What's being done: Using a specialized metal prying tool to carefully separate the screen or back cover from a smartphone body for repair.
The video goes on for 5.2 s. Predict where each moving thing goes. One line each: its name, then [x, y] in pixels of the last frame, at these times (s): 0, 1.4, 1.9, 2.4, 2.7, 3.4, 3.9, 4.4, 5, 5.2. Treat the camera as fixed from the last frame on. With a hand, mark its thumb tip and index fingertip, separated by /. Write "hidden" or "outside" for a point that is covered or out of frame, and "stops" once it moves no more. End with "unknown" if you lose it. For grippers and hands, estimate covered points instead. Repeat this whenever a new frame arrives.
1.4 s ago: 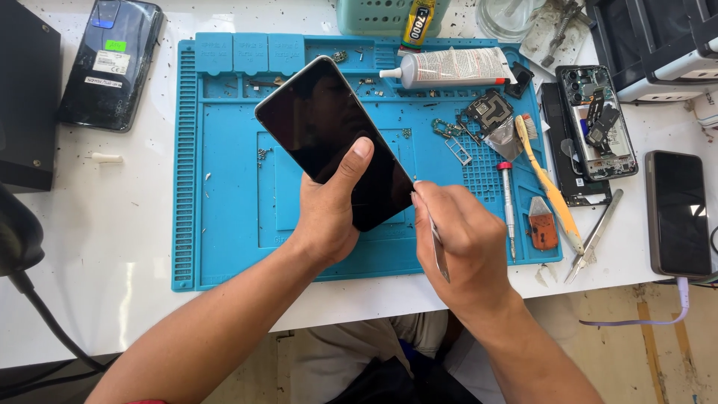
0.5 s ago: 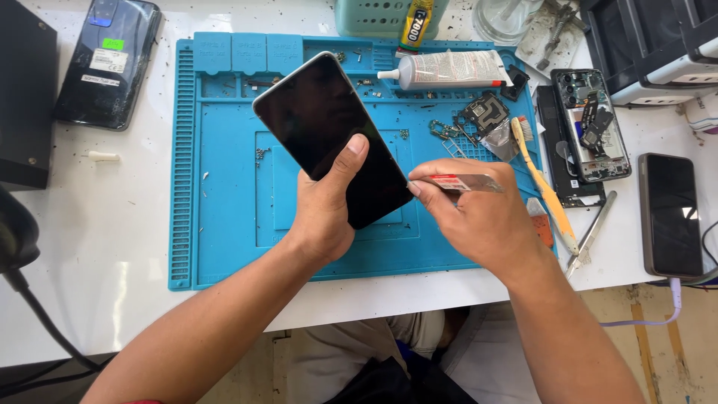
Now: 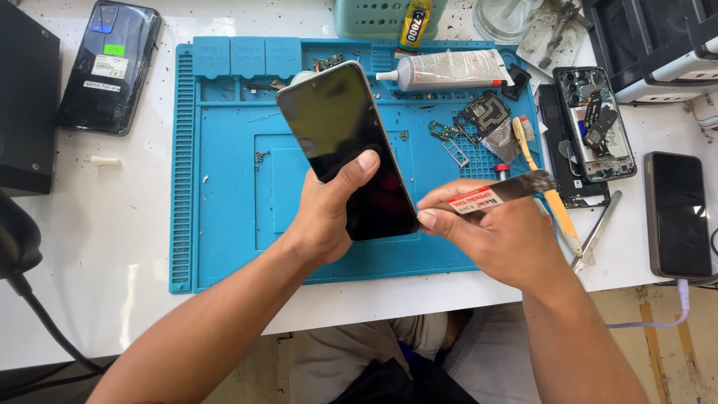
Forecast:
black-screen smartphone with silver edge: [349, 151] [353, 157] [364, 164] [369, 172] [374, 179] [372, 170] [376, 175] [380, 172] [380, 180] [383, 184]
flat metal prying tool with red and white label: [488, 196] [458, 223] [484, 216] [507, 211] [510, 214] [499, 224] [509, 213] [471, 224] [500, 197] [509, 191]
left hand: [379, 156]/[376, 158] [387, 167]/[389, 170] [396, 177]/[391, 185] [396, 181]/[397, 184] [394, 181]/[394, 183] [371, 164]/[387, 137] [394, 173]/[398, 166] [400, 183]/[399, 159] [409, 177]/[402, 176] [413, 183]/[408, 181]
right hand: [429, 208]/[422, 205] [414, 184]/[420, 180] [420, 194]/[427, 189] [429, 206]/[432, 204] [430, 214]/[433, 212] [426, 211]/[430, 205] [433, 195]/[435, 200] [422, 179]/[433, 176] [427, 181]/[431, 183] [435, 188]/[434, 189]

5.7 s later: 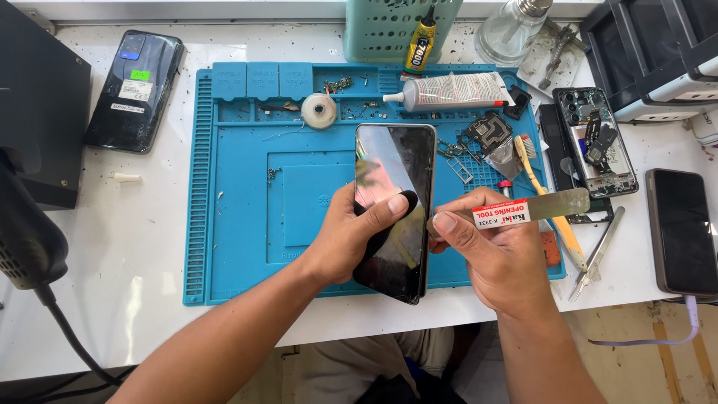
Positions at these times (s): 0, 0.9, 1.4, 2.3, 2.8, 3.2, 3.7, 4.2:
black-screen smartphone with silver edge: [394, 210] [400, 219] [416, 235] [423, 243] [424, 252] [424, 251] [433, 261] [431, 268]
flat metal prying tool with red and white label: [512, 211] [518, 219] [577, 198] [597, 194] [577, 202] [511, 233] [591, 205] [575, 204]
left hand: [413, 195]/[402, 212] [428, 211]/[425, 226] [427, 237]/[431, 229] [437, 254]/[438, 241] [441, 266]/[431, 256] [442, 266]/[434, 254] [444, 283]/[442, 269] [442, 293]/[431, 280]
right hand: [444, 216]/[437, 215] [444, 231]/[441, 230] [505, 177]/[506, 178] [505, 181]/[510, 186] [492, 204]/[496, 206] [488, 209]/[484, 218] [502, 220]/[498, 234] [506, 229]/[502, 235]

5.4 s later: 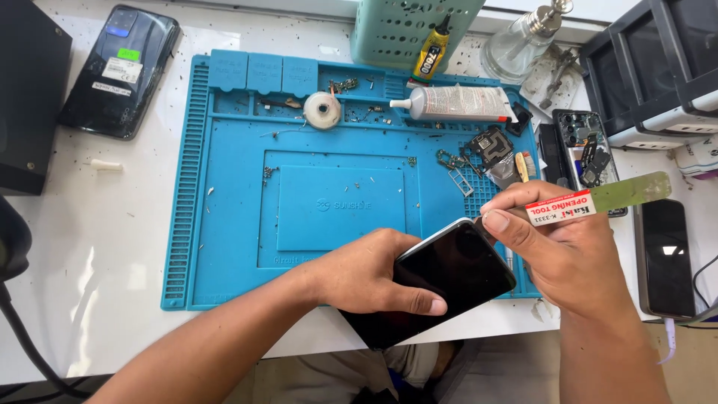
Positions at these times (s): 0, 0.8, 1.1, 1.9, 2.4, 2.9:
black-screen smartphone with silver edge: [429, 284] [421, 284] [423, 291] [424, 288] [413, 240] [392, 211]
flat metal prying tool with red and white label: [573, 205] [537, 245] [542, 213] [595, 162] [575, 237] [538, 247]
left hand: [441, 307]/[427, 293] [442, 304]/[427, 291] [437, 316]/[414, 300] [439, 312]/[414, 296] [430, 237]/[426, 234] [408, 209]/[404, 205]
right hand: [491, 214]/[487, 214] [468, 219]/[471, 213] [466, 235]/[467, 237] [512, 184]/[503, 188] [546, 267]/[567, 247] [535, 272]/[552, 263]

